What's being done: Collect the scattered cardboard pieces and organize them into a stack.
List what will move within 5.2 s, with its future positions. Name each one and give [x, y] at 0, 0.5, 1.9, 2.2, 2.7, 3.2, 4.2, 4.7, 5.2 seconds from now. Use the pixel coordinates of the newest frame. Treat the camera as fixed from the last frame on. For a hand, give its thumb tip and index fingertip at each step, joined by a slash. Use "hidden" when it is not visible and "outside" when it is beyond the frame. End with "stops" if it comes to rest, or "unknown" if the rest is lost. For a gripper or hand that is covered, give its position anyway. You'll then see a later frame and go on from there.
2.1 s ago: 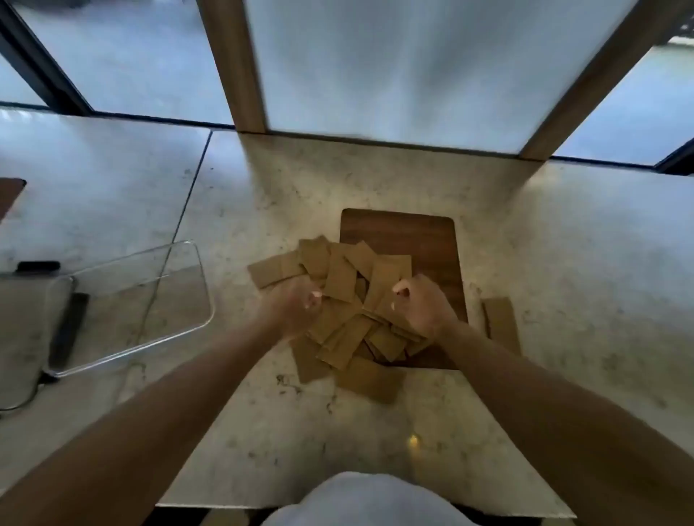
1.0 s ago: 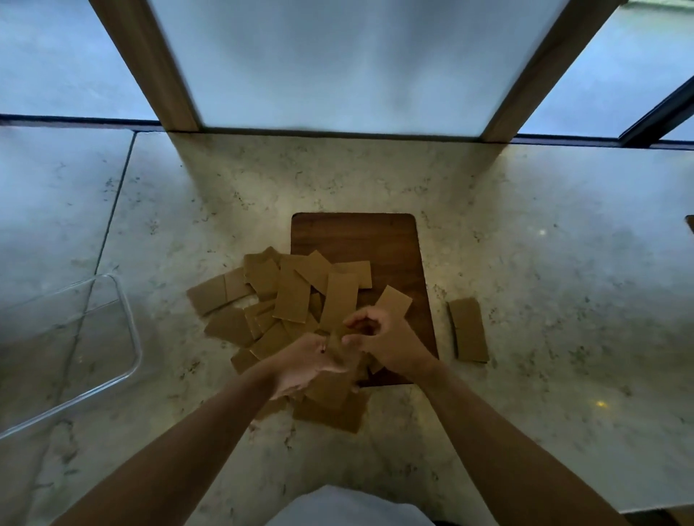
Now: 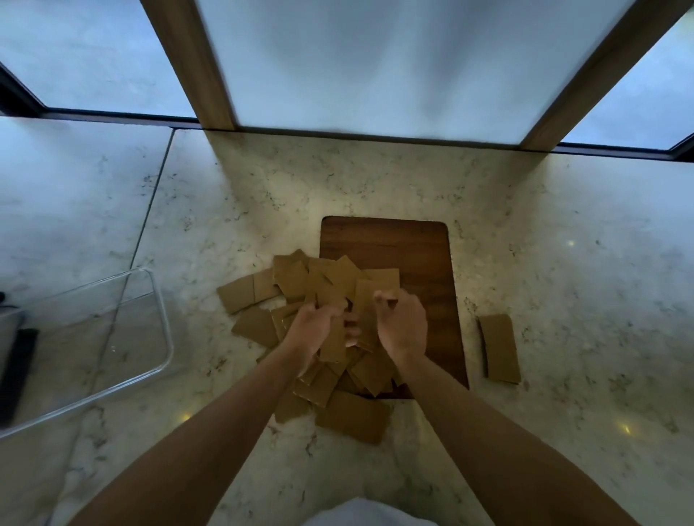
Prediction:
stack of brown cardboard pieces: [332, 331] [323, 300] [293, 295] [305, 328] [273, 335] [277, 315] [268, 362] [243, 375] [254, 355]
left hand: [337, 308]/[349, 314] [337, 283]/[331, 285] [297, 255]/[297, 255] [318, 303]/[318, 302] [274, 343]/[286, 329] [291, 294]/[282, 293] [272, 351]/[277, 353] [263, 342]/[250, 332] [269, 332]/[260, 323]
right hand: [371, 291]/[383, 303] [383, 291]/[397, 287] [363, 261]/[366, 261] [320, 324]/[312, 303] [316, 295]/[332, 293] [309, 314]/[306, 323] [298, 371]/[295, 368] [329, 338]/[334, 331] [324, 387]/[313, 352]

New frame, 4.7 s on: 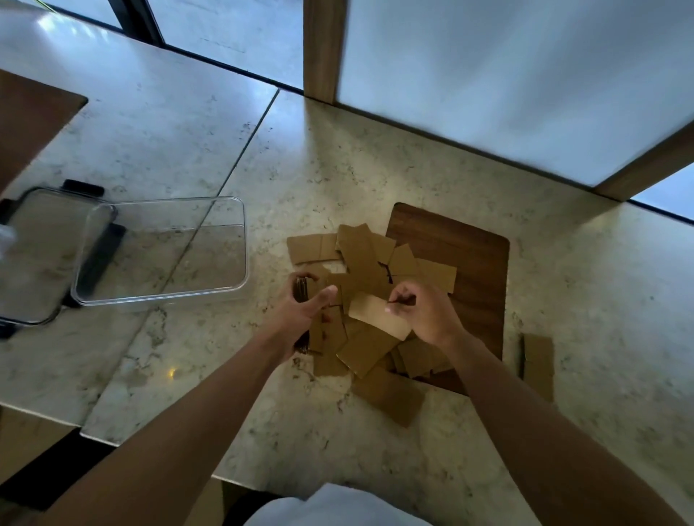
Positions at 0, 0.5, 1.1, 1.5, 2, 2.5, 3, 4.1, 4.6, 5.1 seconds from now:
stack of brown cardboard pieces: [309, 314] [318, 302] [328, 291] [304, 283] [298, 295] [330, 293] [345, 318] [369, 326] [374, 331] [386, 323]
left hand: [336, 290]/[324, 279] [338, 285]/[330, 276] [343, 285]/[335, 274] [335, 271]/[310, 251] [317, 287]/[303, 257] [361, 275]/[335, 262] [385, 314]/[355, 285] [397, 322]/[377, 291] [410, 331]/[382, 295] [398, 323]/[386, 301]
right hand: [386, 308]/[392, 304] [369, 353]/[364, 319] [370, 293]/[367, 291] [390, 274]/[393, 274] [357, 288]/[380, 265] [374, 278]/[365, 281] [422, 353]/[471, 340] [438, 361]/[468, 344] [454, 333]/[460, 337] [436, 343]/[458, 332]

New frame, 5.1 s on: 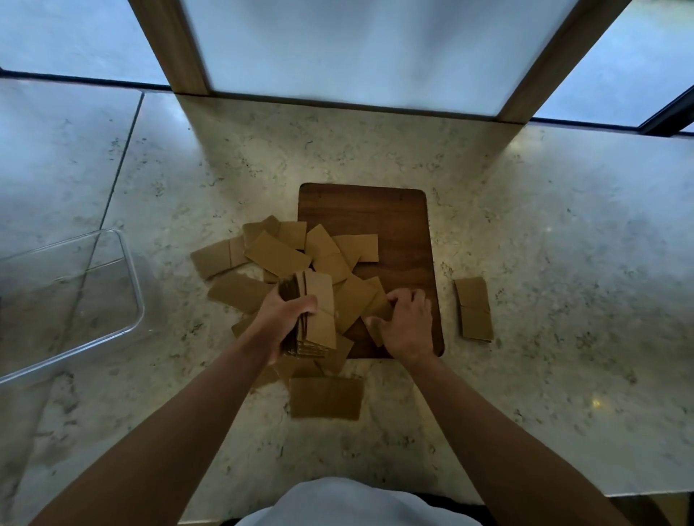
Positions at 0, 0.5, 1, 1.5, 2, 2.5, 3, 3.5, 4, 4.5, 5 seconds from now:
stack of brown cardboard pieces: [310, 313] [313, 316] [302, 316] [309, 304] [310, 304] [307, 304] [308, 285] [311, 273] [324, 256] [401, 299] [406, 317]
left hand: [320, 310]/[307, 291] [335, 296]/[321, 286] [320, 296]/[319, 289] [317, 285]/[318, 279] [318, 286]/[323, 279] [314, 277]/[323, 284] [293, 250]/[328, 258] [323, 253]/[342, 263] [354, 271]/[322, 212] [385, 267]/[381, 263] [383, 292]/[383, 281]
right hand: [370, 315]/[390, 298] [378, 296]/[370, 287] [351, 292]/[333, 299] [363, 289]/[360, 272] [366, 281]/[347, 286] [327, 293]/[317, 278] [335, 260]/[321, 274] [345, 253]/[332, 264] [341, 264]/[320, 273] [403, 315]/[419, 277] [435, 300]/[432, 290]

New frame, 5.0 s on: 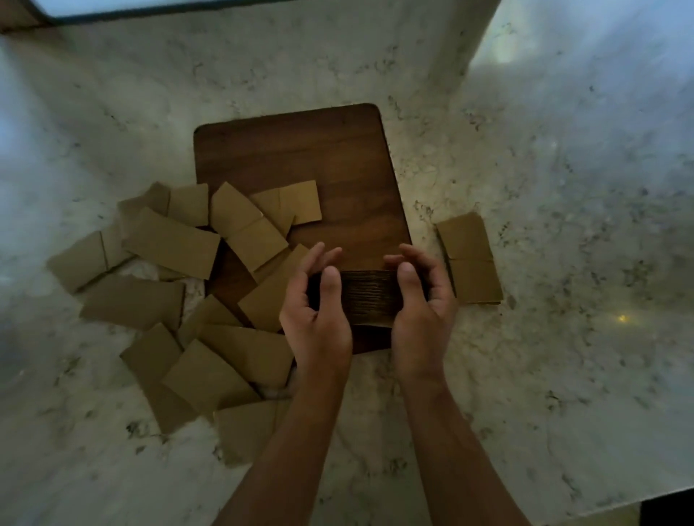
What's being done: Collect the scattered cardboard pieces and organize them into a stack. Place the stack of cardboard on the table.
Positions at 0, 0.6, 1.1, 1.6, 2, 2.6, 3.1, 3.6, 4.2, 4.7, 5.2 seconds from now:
stack of brown cardboard pieces: [367, 296] [360, 293] [500, 245] [479, 251] [471, 251] [486, 254] stops
stack of brown cardboard pieces: hidden hidden hidden hidden hidden hidden hidden hidden [154, 274] [182, 273] [188, 269]
brown cardboard piece: [271, 293] [271, 293] [271, 293] [271, 293] [271, 293] [271, 293] [271, 293] [315, 264] hidden hidden hidden
left hand: [325, 265]/[325, 249] [329, 269]/[339, 257] [372, 215]/[421, 255] [413, 189]/[457, 240] [433, 169]/[448, 229] [400, 216]/[425, 261] [248, 308]/[263, 327] [182, 276]/[193, 294] [170, 283]/[135, 226] [172, 254]/[211, 254] [179, 233]/[197, 231]
right hand: [406, 263]/[399, 248] [361, 323]/[357, 269] [518, 228]/[501, 237] [496, 222]/[488, 239] [509, 232]/[495, 255] [517, 303]/[497, 323] [344, 285]/[368, 267] [305, 268]/[326, 228] [247, 218]/[268, 199] [275, 226]/[330, 207] [226, 204]/[250, 202]

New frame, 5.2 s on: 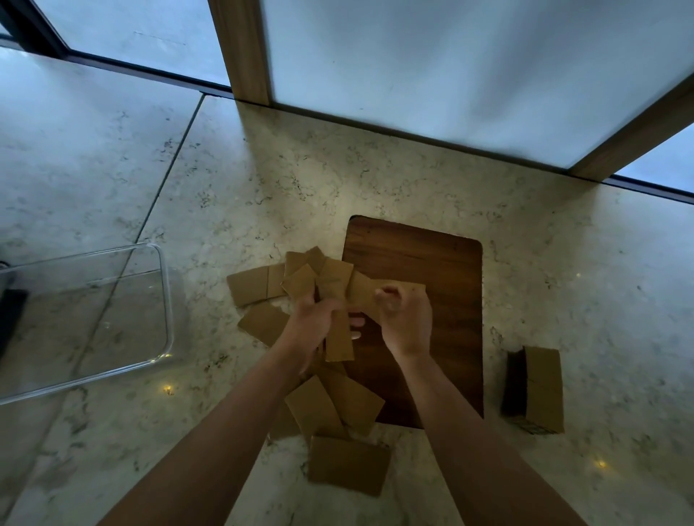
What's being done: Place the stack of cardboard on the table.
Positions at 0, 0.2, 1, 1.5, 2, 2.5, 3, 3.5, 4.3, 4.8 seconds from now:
stack of brown cardboard pieces: [336, 325] [314, 321] [312, 308] [237, 322] [266, 303] [272, 308] [268, 294] [286, 303] [254, 310] [249, 313]
brown cardboard piece: [300, 281] [300, 281] [319, 285] [331, 288] [310, 297] hidden hidden hidden hidden hidden
left hand: [339, 299]/[350, 301] [321, 285]/[327, 294] [329, 274]/[328, 297] [243, 285]/[243, 290] [288, 294]/[286, 284] [287, 301]/[287, 283] [280, 255]/[271, 257] [295, 287]/[292, 271] [261, 288]/[257, 267] [250, 293]/[249, 282]
right hand: [372, 287]/[381, 287] [375, 298]/[393, 283] [393, 284]/[400, 279] [318, 293]/[335, 287] [303, 302]/[306, 297] [309, 258]/[307, 237] [350, 265]/[360, 256] [337, 268]/[357, 263] [312, 284]/[341, 277] [315, 267]/[324, 258]

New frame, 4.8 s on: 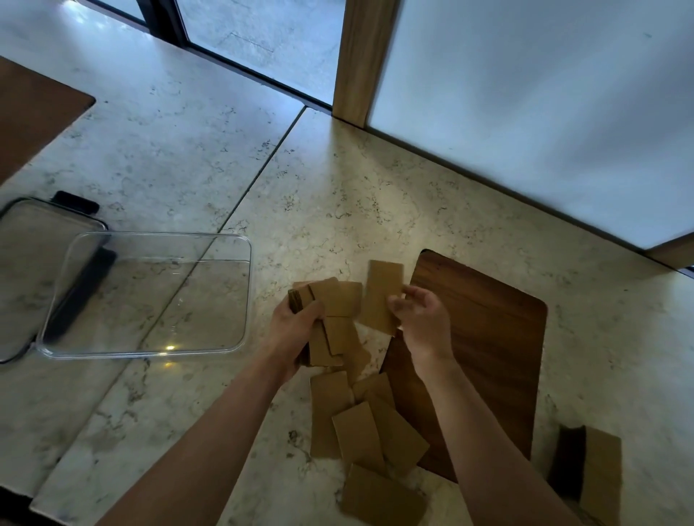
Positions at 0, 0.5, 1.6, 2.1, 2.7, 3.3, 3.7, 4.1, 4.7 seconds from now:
stack of brown cardboard pieces: [319, 324] [288, 343] [266, 422] [302, 421] [276, 444] [257, 447] [300, 448] [316, 436] [325, 427]
brown cardboard piece: [343, 298] [317, 295] hidden hidden hidden hidden hidden hidden hidden
brown cardboard piece: [356, 359] hidden [326, 387] [329, 451] hidden hidden hidden hidden hidden
brown cardboard piece: [359, 437] [359, 437] [359, 437] [359, 437] [379, 434] hidden hidden hidden hidden
left hand: [325, 305]/[325, 294] [299, 330]/[287, 297] [287, 382]/[283, 384] [331, 409]/[317, 359] [304, 414]/[297, 409] [276, 436]/[271, 414] [324, 437]/[308, 415] [346, 415]/[331, 401] [355, 409]/[332, 383]
right hand: [391, 294]/[399, 287] [323, 313]/[328, 280] [347, 345]/[354, 337] [340, 384]/[344, 361] [374, 418]/[398, 406] [311, 433]/[345, 409] [361, 421]/[367, 417] [420, 419]/[427, 416] [394, 416]/[405, 413]

